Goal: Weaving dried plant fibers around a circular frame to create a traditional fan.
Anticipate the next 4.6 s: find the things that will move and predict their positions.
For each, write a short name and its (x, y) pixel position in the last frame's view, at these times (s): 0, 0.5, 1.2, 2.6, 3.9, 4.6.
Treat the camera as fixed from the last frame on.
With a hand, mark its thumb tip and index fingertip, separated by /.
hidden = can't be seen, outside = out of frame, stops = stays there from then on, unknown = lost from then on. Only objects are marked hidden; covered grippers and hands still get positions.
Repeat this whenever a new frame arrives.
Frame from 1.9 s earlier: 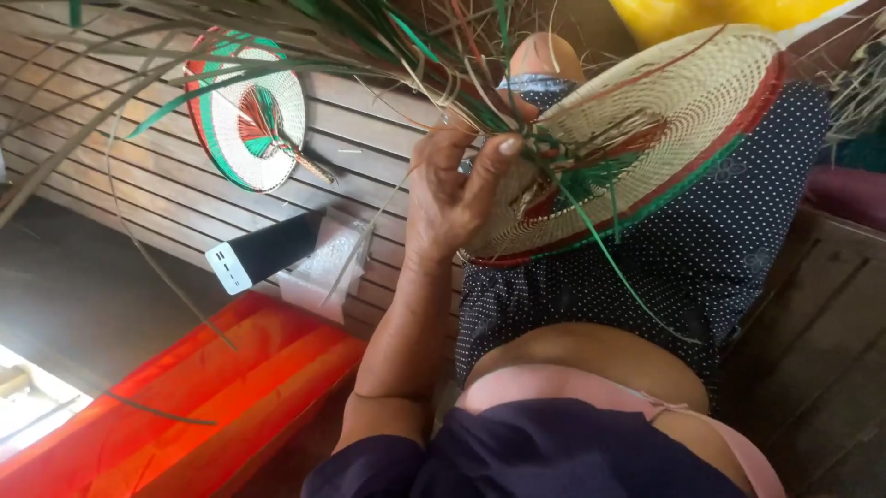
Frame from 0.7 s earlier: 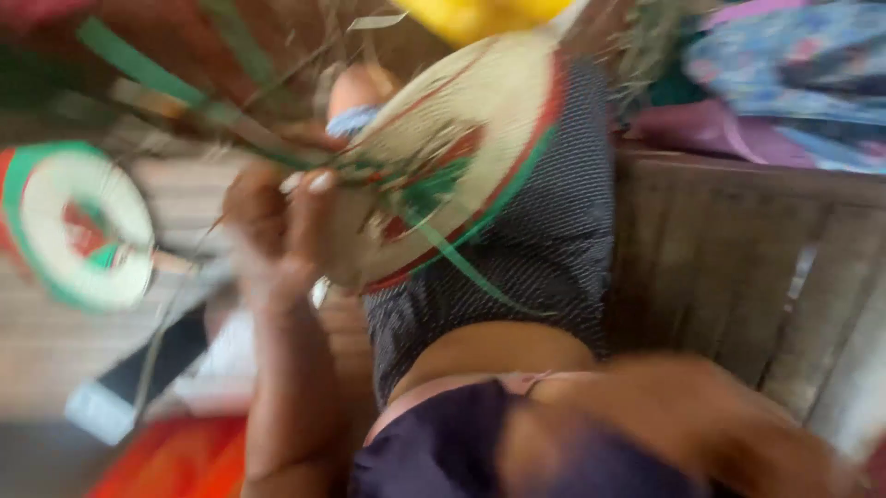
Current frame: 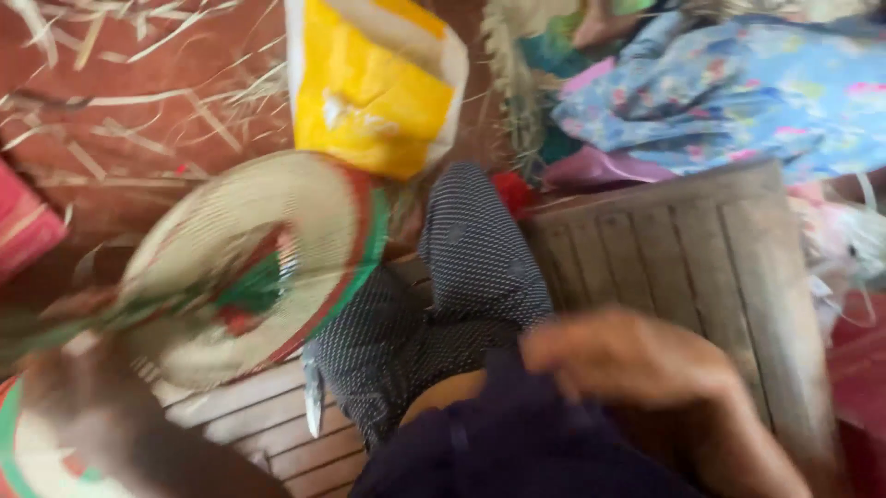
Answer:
unfinished woven fan with long loose fibers: (235, 277) (202, 259) (339, 310) (395, 321) (380, 307) (384, 307)
left hand: (90, 354)/(92, 357) (68, 346)/(35, 356) (277, 279)/(269, 244) (354, 308)/(362, 294) (343, 280)/(347, 291) (346, 276)/(364, 262)
right hand: (567, 405)/(538, 398) (630, 351)/(668, 334) (418, 316)/(396, 271) (355, 244)/(344, 229) (393, 287)/(369, 262) (383, 271)/(373, 266)

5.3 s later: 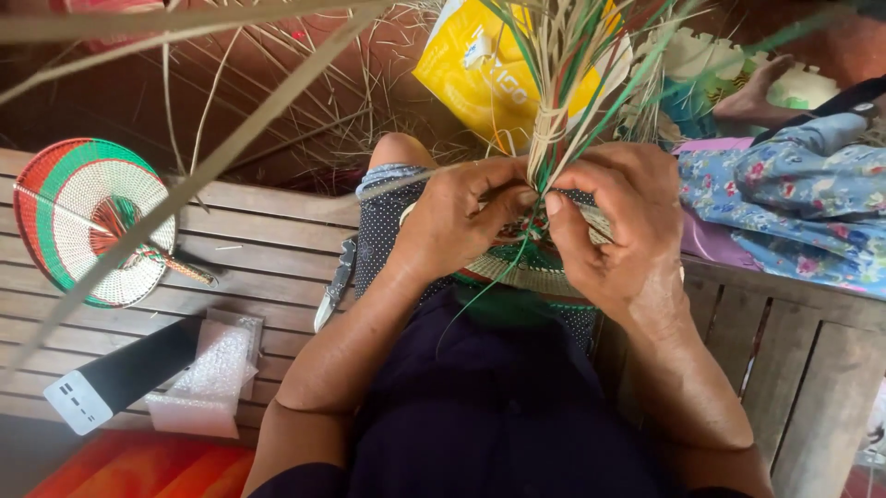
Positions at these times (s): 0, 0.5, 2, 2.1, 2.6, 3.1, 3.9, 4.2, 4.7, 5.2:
unfinished woven fan with long loose fibers: (537, 235) (535, 233) (548, 239) (550, 240) (554, 242) (543, 240) (542, 246) (544, 246) (542, 249) (550, 247)
left hand: (530, 194)/(546, 180) (527, 189)/(534, 193) (524, 183)/(498, 200) (526, 181)/(501, 199) (535, 190)/(505, 202) (516, 187)/(504, 203) (529, 189)/(519, 207) stops
right hand: (556, 190)/(560, 178) (555, 190)/(548, 171) (561, 176)/(557, 176) (568, 172)/(561, 165) (560, 189)/(562, 173) (543, 205)/(540, 218) (531, 226)/(544, 199) (531, 204)/(536, 190) (527, 198)/(538, 190) (544, 190)/(540, 198)

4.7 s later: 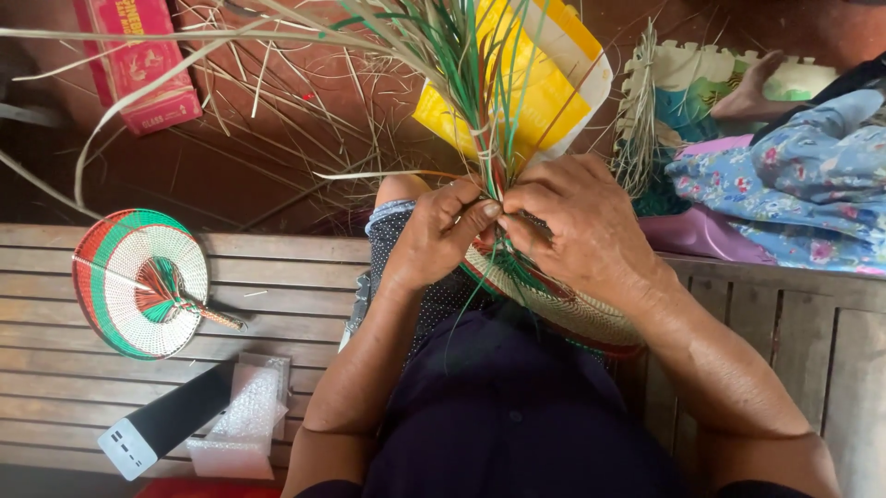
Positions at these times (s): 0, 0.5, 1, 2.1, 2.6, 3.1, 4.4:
right hand: (501, 215)/(509, 207) (514, 207)/(512, 214) (511, 187)/(509, 194) (524, 171)/(517, 162) (506, 186)/(498, 170) (513, 185)/(538, 203) (506, 215)/(519, 213)

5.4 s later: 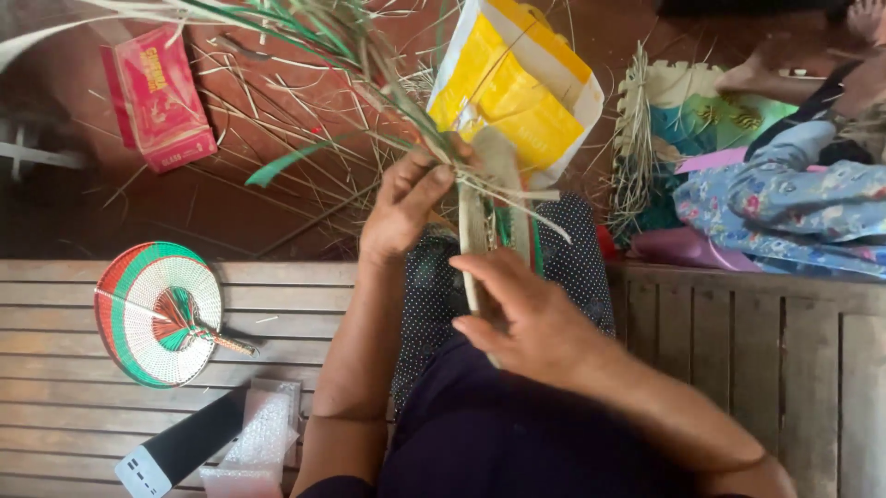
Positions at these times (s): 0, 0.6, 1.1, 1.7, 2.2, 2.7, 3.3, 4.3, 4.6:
unfinished woven fan with long loose fibers: (487, 221) (520, 216) (492, 251) (478, 252) (472, 251) (472, 259) (466, 249) (478, 246) (471, 262)
left hand: (451, 165)/(465, 155) (483, 176)/(512, 168) (497, 215)/(495, 229) (493, 202)/(500, 215) (482, 207)/(494, 200) (483, 206)/(483, 201) (485, 199)/(487, 202) (480, 207)/(471, 213) (475, 215)/(478, 224)
right hand: (457, 327)/(451, 264) (441, 316)/(434, 257) (549, 232)/(539, 219) (519, 208)/(516, 198) (508, 208)/(511, 204) (483, 171)/(488, 180) (492, 197)/(481, 190) (470, 294)/(460, 286) (497, 235)/(493, 233)

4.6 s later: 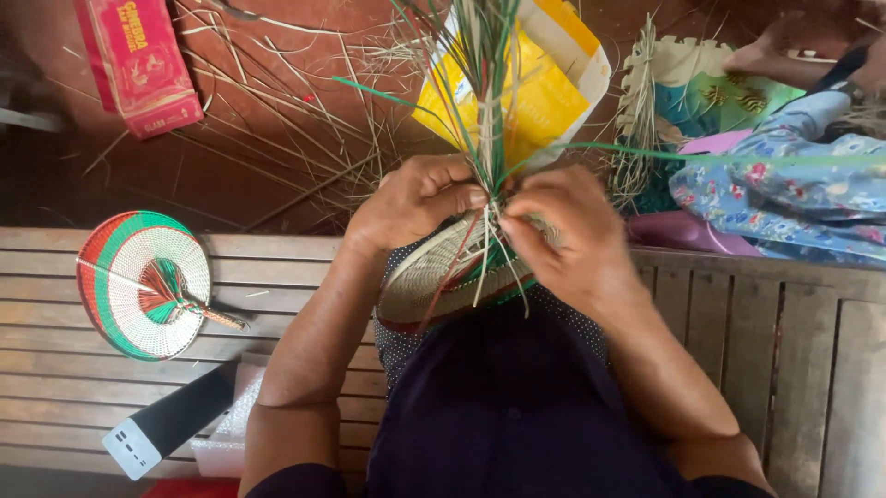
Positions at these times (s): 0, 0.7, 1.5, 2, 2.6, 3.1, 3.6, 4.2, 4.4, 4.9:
right hand: (507, 215)/(503, 212) (493, 217)/(481, 207) (490, 184)/(473, 177) (509, 191)/(494, 171) (510, 180)/(497, 170) (508, 174)/(494, 179) (523, 174)/(503, 175) (501, 176)/(484, 178) (491, 172)/(478, 179) (486, 230)/(467, 227)

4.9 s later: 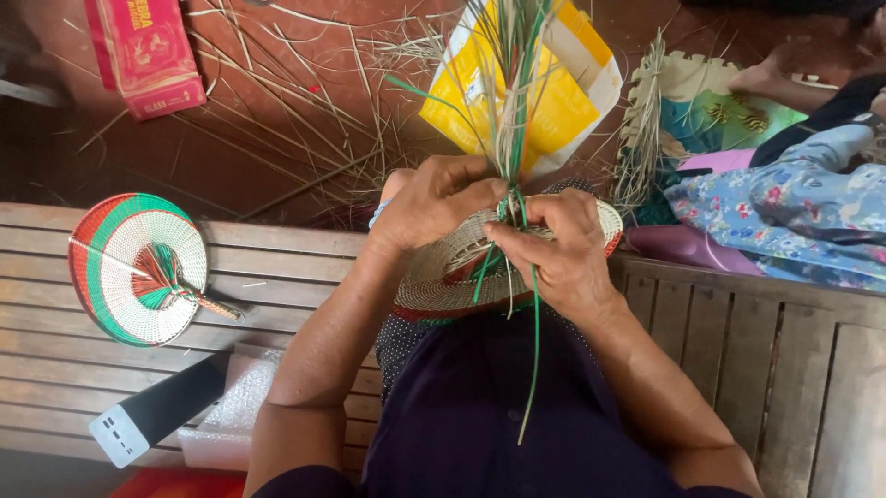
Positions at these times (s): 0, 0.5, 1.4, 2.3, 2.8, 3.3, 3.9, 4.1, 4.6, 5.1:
unfinished woven fan with long loose fibers: (498, 238) (494, 246) (496, 241) (529, 259) (526, 262) (533, 260) (530, 257) (531, 255) (537, 253) (529, 253)
left hand: (493, 192)/(491, 202) (498, 189)/(493, 202) (502, 186)/(493, 195) (501, 202)/(481, 218) (498, 209)/(502, 215) (518, 209)/(516, 219) (515, 200)/(503, 214) (518, 201)/(513, 209) (526, 193)/(508, 211) (519, 194)/(507, 207)
right hand: (502, 234)/(483, 230) (518, 207)/(501, 190) (502, 224)/(506, 216) (573, 283)/(569, 269) (535, 208)/(528, 200) (554, 187)/(552, 192) (536, 223)/(537, 228) (531, 213)/(516, 212) (599, 208)/(566, 184) (530, 188)/(516, 165)

